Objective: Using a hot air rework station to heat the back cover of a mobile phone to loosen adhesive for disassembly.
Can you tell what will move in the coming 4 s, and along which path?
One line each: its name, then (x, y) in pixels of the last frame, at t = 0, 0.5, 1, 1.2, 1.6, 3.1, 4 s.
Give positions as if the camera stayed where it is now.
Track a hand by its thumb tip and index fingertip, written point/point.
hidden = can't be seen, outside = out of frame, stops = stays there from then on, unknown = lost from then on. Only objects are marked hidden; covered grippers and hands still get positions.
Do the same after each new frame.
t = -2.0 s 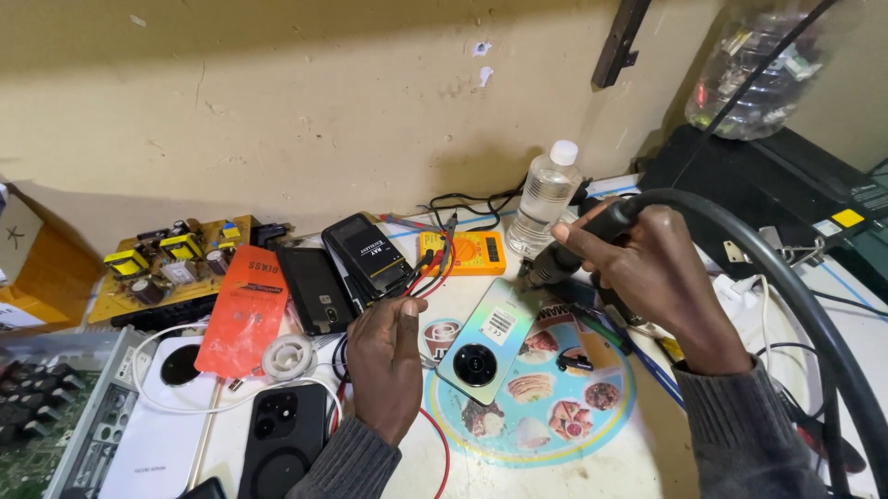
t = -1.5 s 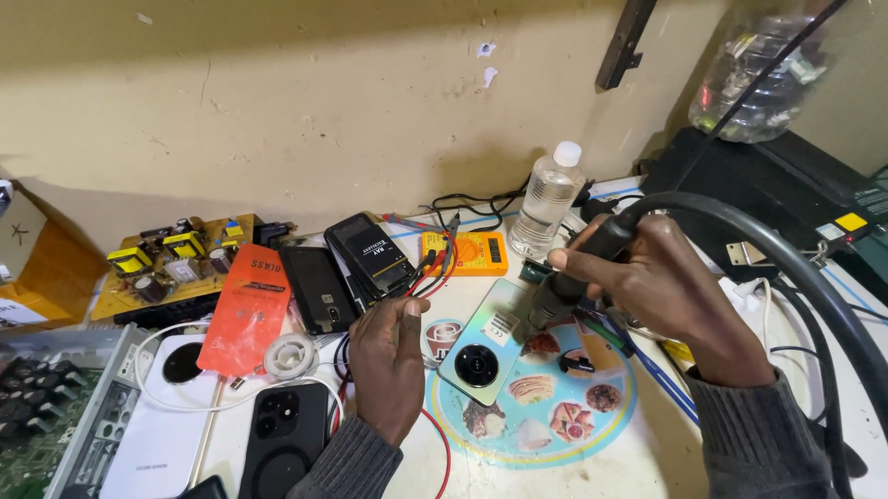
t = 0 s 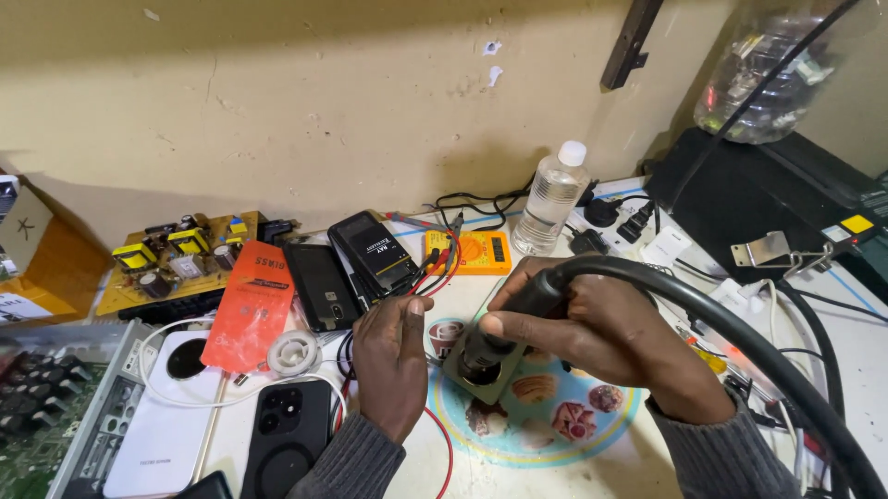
black hot air gun handpiece: (519, 312) (565, 293) (537, 286) (526, 286) (563, 251) (542, 273) (557, 256)
right hand: (487, 321)/(499, 325) (534, 297)/(549, 305) (515, 282)/(527, 289) (501, 284)/(513, 295) (541, 246)/(547, 255) (522, 261)/(531, 274) (529, 252)/(536, 262)

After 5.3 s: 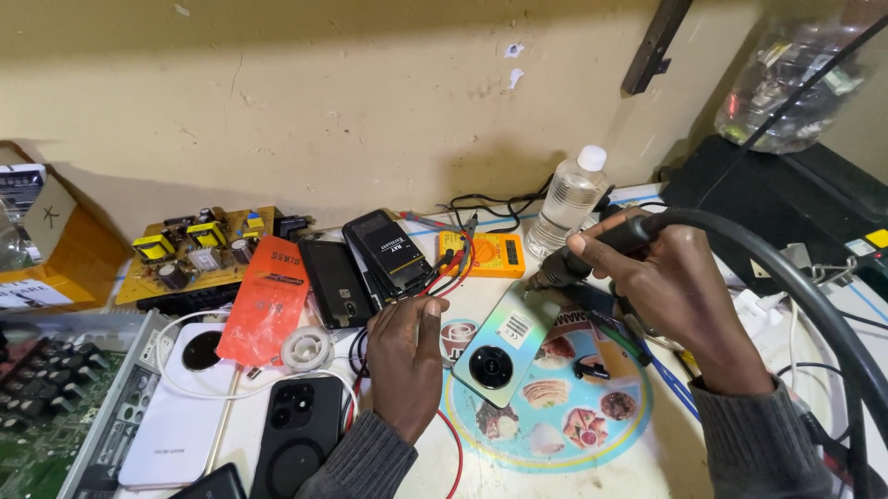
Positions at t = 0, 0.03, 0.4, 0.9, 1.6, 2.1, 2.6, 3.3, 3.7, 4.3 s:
black hot air gun handpiece: (588, 255) (590, 255) (601, 269) (577, 306) (558, 329) (531, 319) (538, 303) (579, 264) (558, 287) (589, 262)
left hand: (430, 308)/(446, 308) (430, 308)/(446, 308) (430, 308)/(446, 308) (430, 310)/(446, 309) (428, 307)/(444, 308) (428, 307)/(444, 307) (429, 308)/(445, 308) (428, 309)/(444, 309) (472, 349)/(452, 327) (517, 399)/(455, 349)
right hand: (576, 238)/(590, 261) (577, 239)/(591, 262) (585, 250)/(594, 270) (544, 304)/(561, 314) (528, 330)/(536, 337) (500, 324)/(505, 323) (516, 301)/(524, 303) (558, 255)/(562, 266) (539, 281)/(547, 282) (565, 258)/(569, 263)

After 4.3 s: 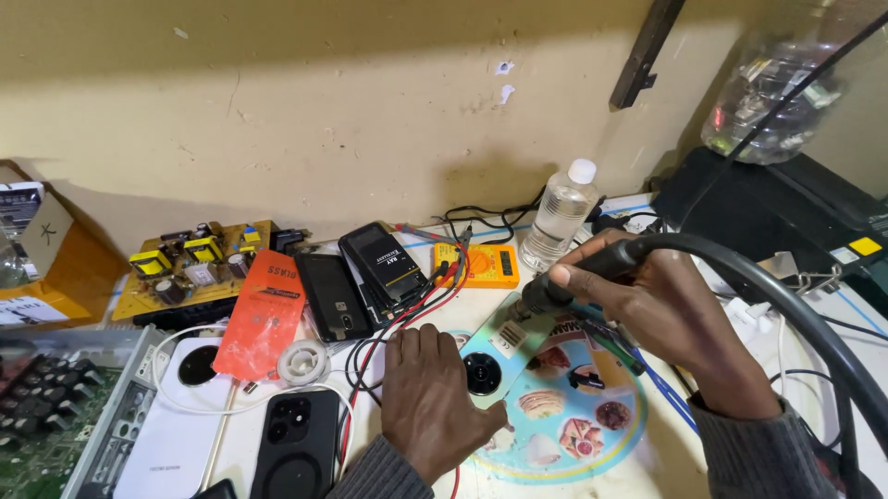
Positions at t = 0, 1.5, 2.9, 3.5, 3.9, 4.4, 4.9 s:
black hot air gun handpiece: (580, 274) (595, 288) (581, 293) (624, 269) (603, 284) (585, 303) (603, 296)
green phone with round camera: (499, 348) (493, 330) (487, 318) stops
left hand: (513, 410)/(451, 361) (449, 350)/(440, 324) (448, 343)/(435, 316) (445, 352)/(443, 306) (438, 363)/(449, 294) (436, 366)/(445, 291) (445, 358)/(447, 294)
right hand: (557, 271)/(561, 276) (575, 290)/(576, 285) (562, 303)/(558, 288) (600, 268)/(599, 261) (587, 281)/(586, 274) (559, 309)/(557, 301) (580, 304)/(578, 292)

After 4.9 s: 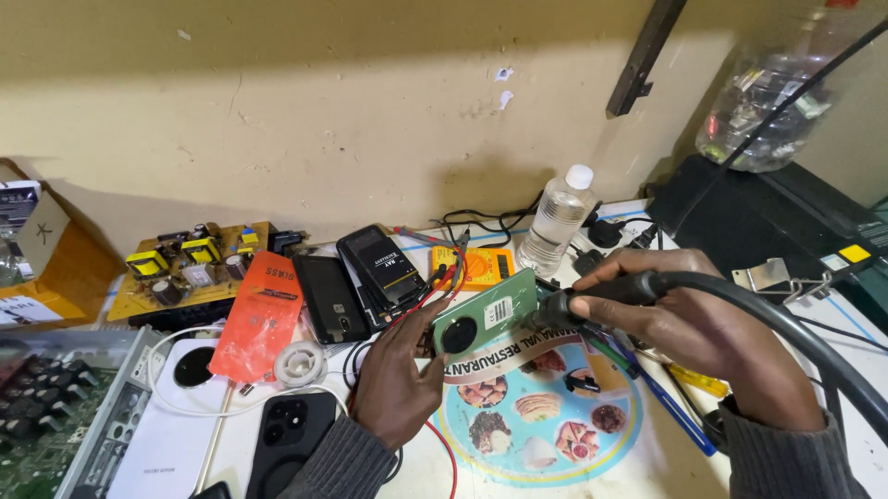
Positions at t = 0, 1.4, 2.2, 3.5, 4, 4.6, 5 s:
black hot air gun handpiece: (599, 298) (682, 273) (671, 271) (600, 260) (588, 261) (575, 281) (589, 266)
green phone with round camera: (486, 317) (519, 361) (522, 361) (458, 320) stops
left hand: (443, 360)/(445, 296) (507, 407)/(488, 341) (541, 399)/(495, 338) (413, 294)/(474, 304) (386, 290)/(478, 298) (383, 290)/(478, 296) (395, 292)/(471, 302)
right hand: (577, 306)/(576, 294) (653, 269)/(657, 269) (647, 271)/(648, 268) (592, 268)/(586, 246) (580, 272)/(573, 248) (573, 294)/(558, 265) (588, 277)/(580, 251)

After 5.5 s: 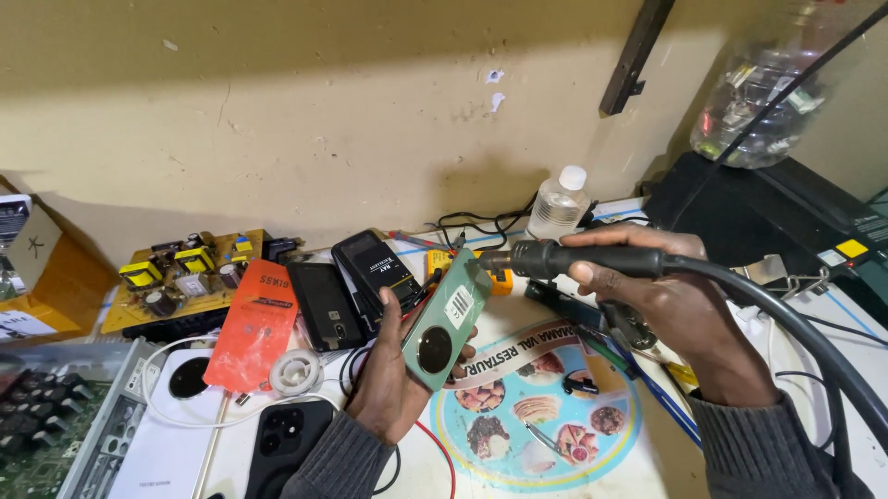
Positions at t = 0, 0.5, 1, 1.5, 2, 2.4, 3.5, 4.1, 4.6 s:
black hot air gun handpiece: (576, 259) (556, 286) (577, 258) (575, 263) (557, 296) (588, 255) (550, 324) (544, 318) (573, 279)
green phone with round camera: (448, 319) (446, 318) (448, 317) (449, 317) (447, 317) (449, 315) (432, 305) (432, 302) (439, 309)
left hand: (381, 293)/(463, 295) (380, 294)/(464, 295) (383, 293)/(464, 298) (384, 292)/(465, 298) (383, 292)/(467, 300) (401, 295)/(465, 304) (405, 300)/(442, 293) (407, 301)/(438, 285) (408, 302)/(439, 276)
right hand: (569, 277)/(563, 247) (559, 302)/(542, 271) (574, 271)/(568, 243) (571, 281)/(563, 251) (560, 312)/(540, 279) (586, 268)/(580, 238) (551, 340)/(529, 314) (549, 339)/(525, 309) (569, 299)/(553, 266)

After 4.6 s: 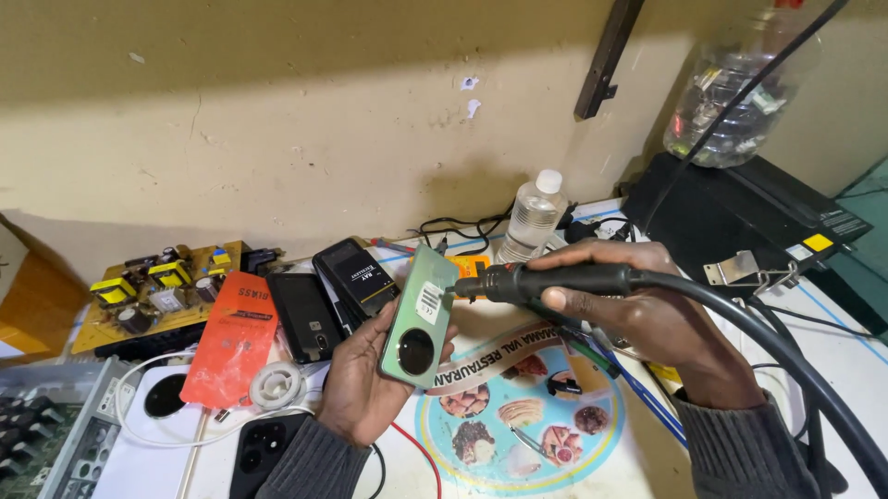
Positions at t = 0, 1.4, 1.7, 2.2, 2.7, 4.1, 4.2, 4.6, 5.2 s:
black hot air gun handpiece: (549, 283) (558, 282) (538, 287) (527, 283) (551, 272) (527, 285) (514, 293) (534, 282) (558, 289)
green phone with round camera: (420, 316) (451, 325) (451, 321) (456, 315) (453, 312) (452, 312) (451, 314) (449, 311) (441, 307)
left hand: (389, 310)/(420, 284) (444, 360)/(436, 314) (450, 363)/(443, 316) (451, 359)/(448, 314) (446, 354)/(442, 310) (447, 353)/(446, 314) (446, 355)/(447, 317) (445, 352)/(442, 312) (429, 336)/(431, 305)
right hand: (546, 303)/(530, 271) (545, 295)/(538, 271) (533, 301)/(522, 273) (524, 293)/(513, 270) (543, 279)/(538, 259) (523, 297)/(514, 271) (515, 304)/(504, 278) (529, 291)/(521, 267) (550, 300)/(548, 275)

